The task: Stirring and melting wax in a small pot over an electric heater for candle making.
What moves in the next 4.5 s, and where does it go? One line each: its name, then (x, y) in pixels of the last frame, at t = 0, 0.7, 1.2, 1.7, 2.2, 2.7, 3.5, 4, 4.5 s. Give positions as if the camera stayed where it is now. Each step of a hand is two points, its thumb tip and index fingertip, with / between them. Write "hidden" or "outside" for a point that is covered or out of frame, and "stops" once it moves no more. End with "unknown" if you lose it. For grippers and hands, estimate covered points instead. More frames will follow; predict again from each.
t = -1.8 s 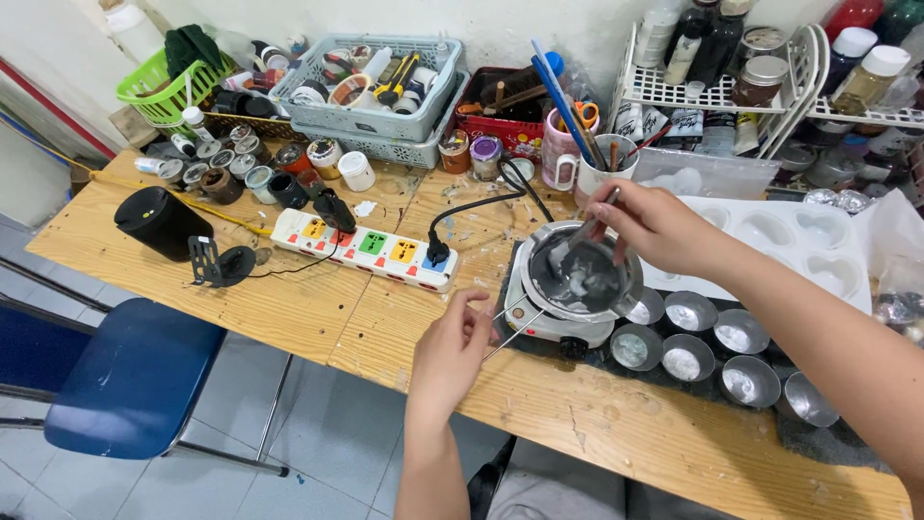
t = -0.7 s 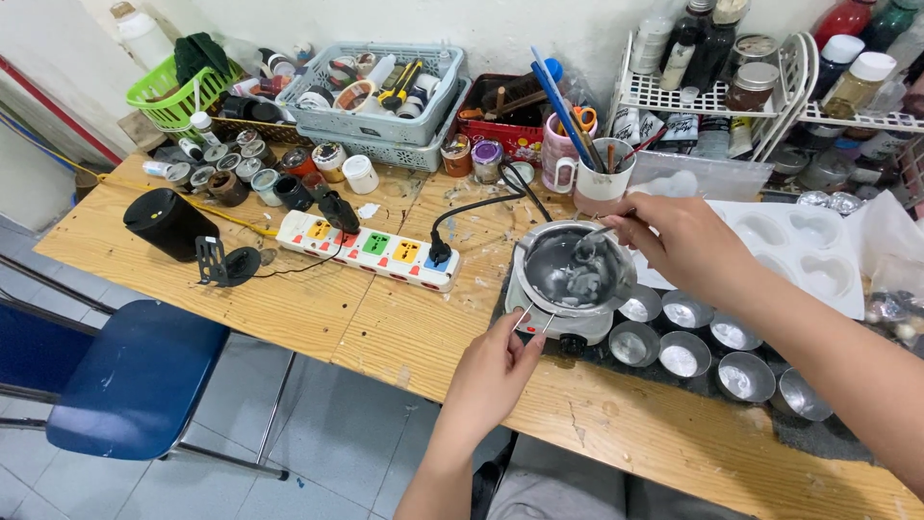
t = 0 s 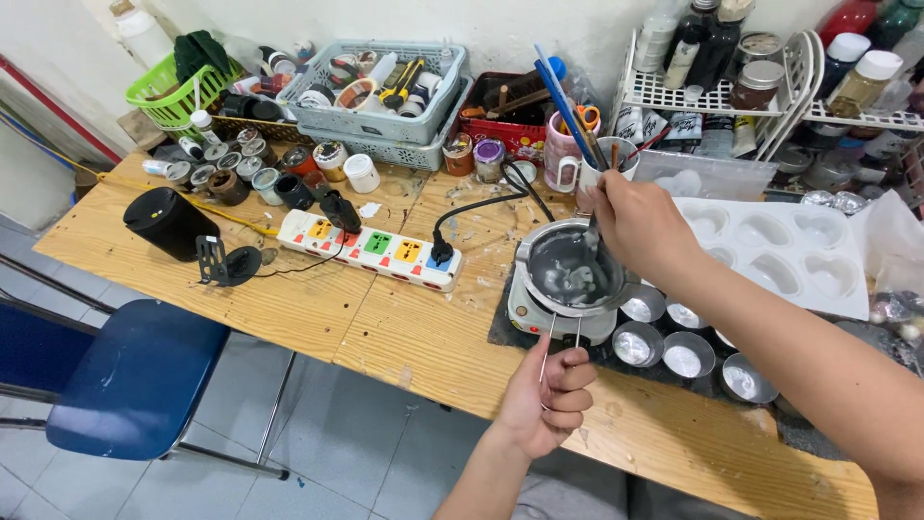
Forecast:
metal spoon: (593, 231) (543, 244) (571, 261) (592, 228) (621, 244) (633, 262) stops
right hand: (590, 194)/(607, 197) (528, 222)/(536, 223) (594, 261)/(580, 251) (625, 222)/(607, 215) (680, 239)/(660, 227) (667, 273)/(672, 265) (647, 268)/(645, 262) (646, 269)/(651, 269) (652, 235)/(640, 260)

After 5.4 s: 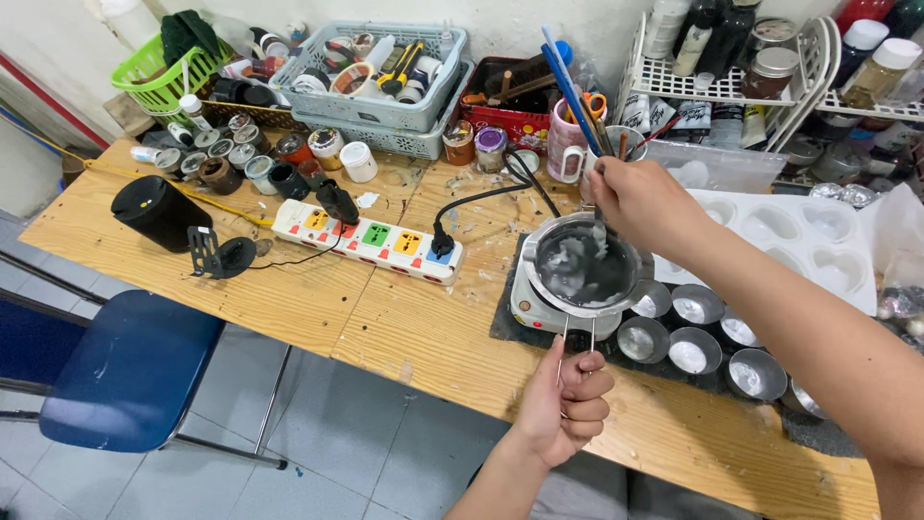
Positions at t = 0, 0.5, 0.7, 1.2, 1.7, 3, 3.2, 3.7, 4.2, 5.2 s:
metal spoon: (599, 228) (552, 252) (571, 236) (612, 230) (550, 235) (638, 250) (627, 291) (651, 286) (644, 266) (635, 287)
left hand: (558, 333)/(577, 370) (551, 329)/(563, 363) (550, 327)/(574, 362) (555, 314)/(575, 344) (558, 311)/(573, 343) (564, 325)/(593, 351) stops
right hand: (590, 176)/(605, 185) (537, 235)/(553, 231) (573, 228)/(582, 223) (612, 168)/(630, 184) (535, 215)/(539, 218) (692, 249)/(674, 250) (666, 287)/(650, 281) (683, 274)/(668, 281) (685, 261)/(666, 264) (647, 280)/(654, 287)

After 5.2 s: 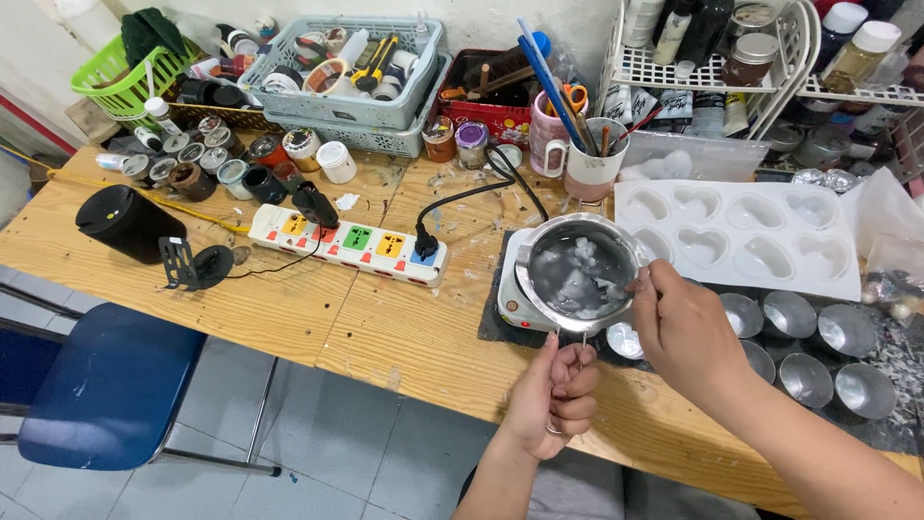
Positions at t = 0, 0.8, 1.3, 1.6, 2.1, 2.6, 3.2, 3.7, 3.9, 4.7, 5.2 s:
small steel melting pot with wire handle: (580, 273) (566, 263) (559, 262) (558, 266) stops
metal spoon: (624, 290) (632, 252) (581, 227) (547, 244) (575, 237) (581, 253) (581, 236) (569, 242) (575, 238) (587, 236) (575, 247)
left hand: (550, 332)/(581, 363) (498, 294)/(502, 301) (488, 270)/(479, 280) (489, 258)/(478, 270) stops
right hand: (636, 283)/(643, 289) (649, 241)/(641, 241) (585, 213)/(591, 214) (547, 216)/(545, 221) (596, 213)/(580, 229) (594, 226)/(585, 250) (607, 199)/(594, 221) (581, 212)/(573, 228) (583, 216)/(578, 234) (608, 200)/(599, 223) (587, 222)/(581, 239)

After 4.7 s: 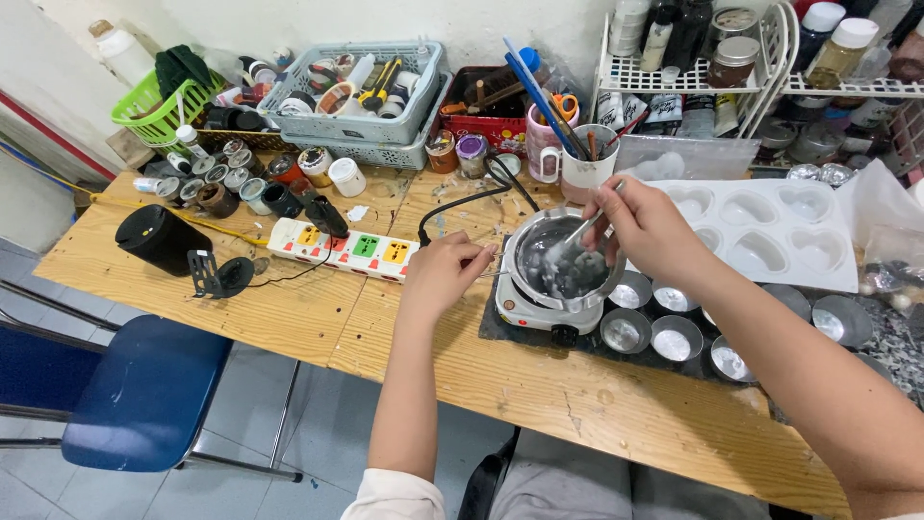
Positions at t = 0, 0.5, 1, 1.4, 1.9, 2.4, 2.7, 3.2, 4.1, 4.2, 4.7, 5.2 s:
metal spoon: (582, 228) (570, 238) (581, 219) (584, 216) (548, 211) (522, 252) (557, 246) (613, 238) (593, 277) (589, 281) (606, 247) (586, 231)
left hand: (494, 251)/(484, 264) (494, 250)/(485, 260) (499, 272)/(486, 271) (483, 266)/(473, 266) (485, 254)/(482, 255) (488, 253)/(480, 254) (489, 251)/(478, 257) (495, 291)/(484, 298) (556, 320)/(585, 348) (560, 320)/(587, 349) (565, 322)/(592, 351) (566, 323)/(594, 351)
right hand: (600, 193)/(593, 215) (581, 214)/(576, 231) (579, 209)/(578, 200) (583, 202)/(587, 195) (533, 189)/(552, 193) (511, 249)/(517, 239) (533, 293)/(537, 277) (632, 218)/(629, 223) (619, 280)/(620, 273) (621, 279)/(618, 270) (629, 250)/(627, 240) (620, 250)/(600, 238)

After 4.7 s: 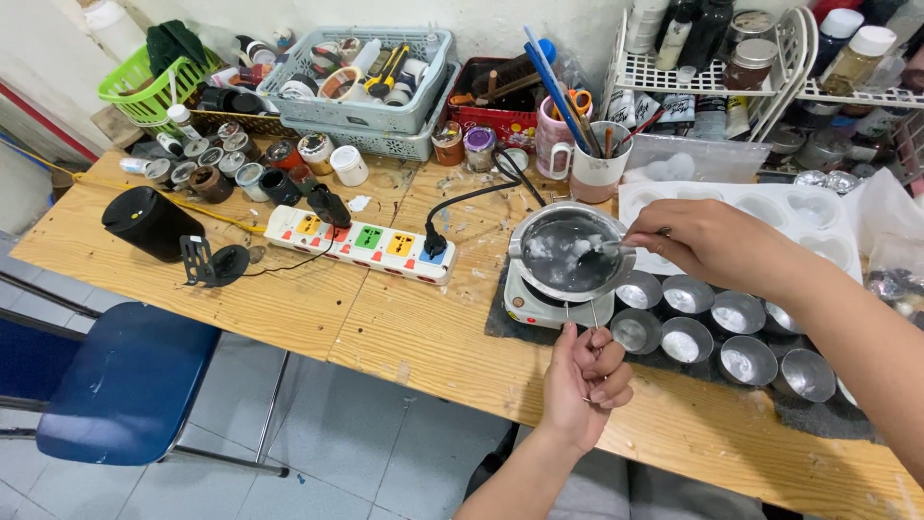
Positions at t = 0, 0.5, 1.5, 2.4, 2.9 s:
metal spoon: (614, 244) (594, 227) (600, 238) (620, 246) (607, 253)
right hand: (638, 248)/(635, 238) (628, 248)/(608, 235) (608, 251)/(625, 251) (648, 234)/(635, 240) (624, 265)/(621, 260)

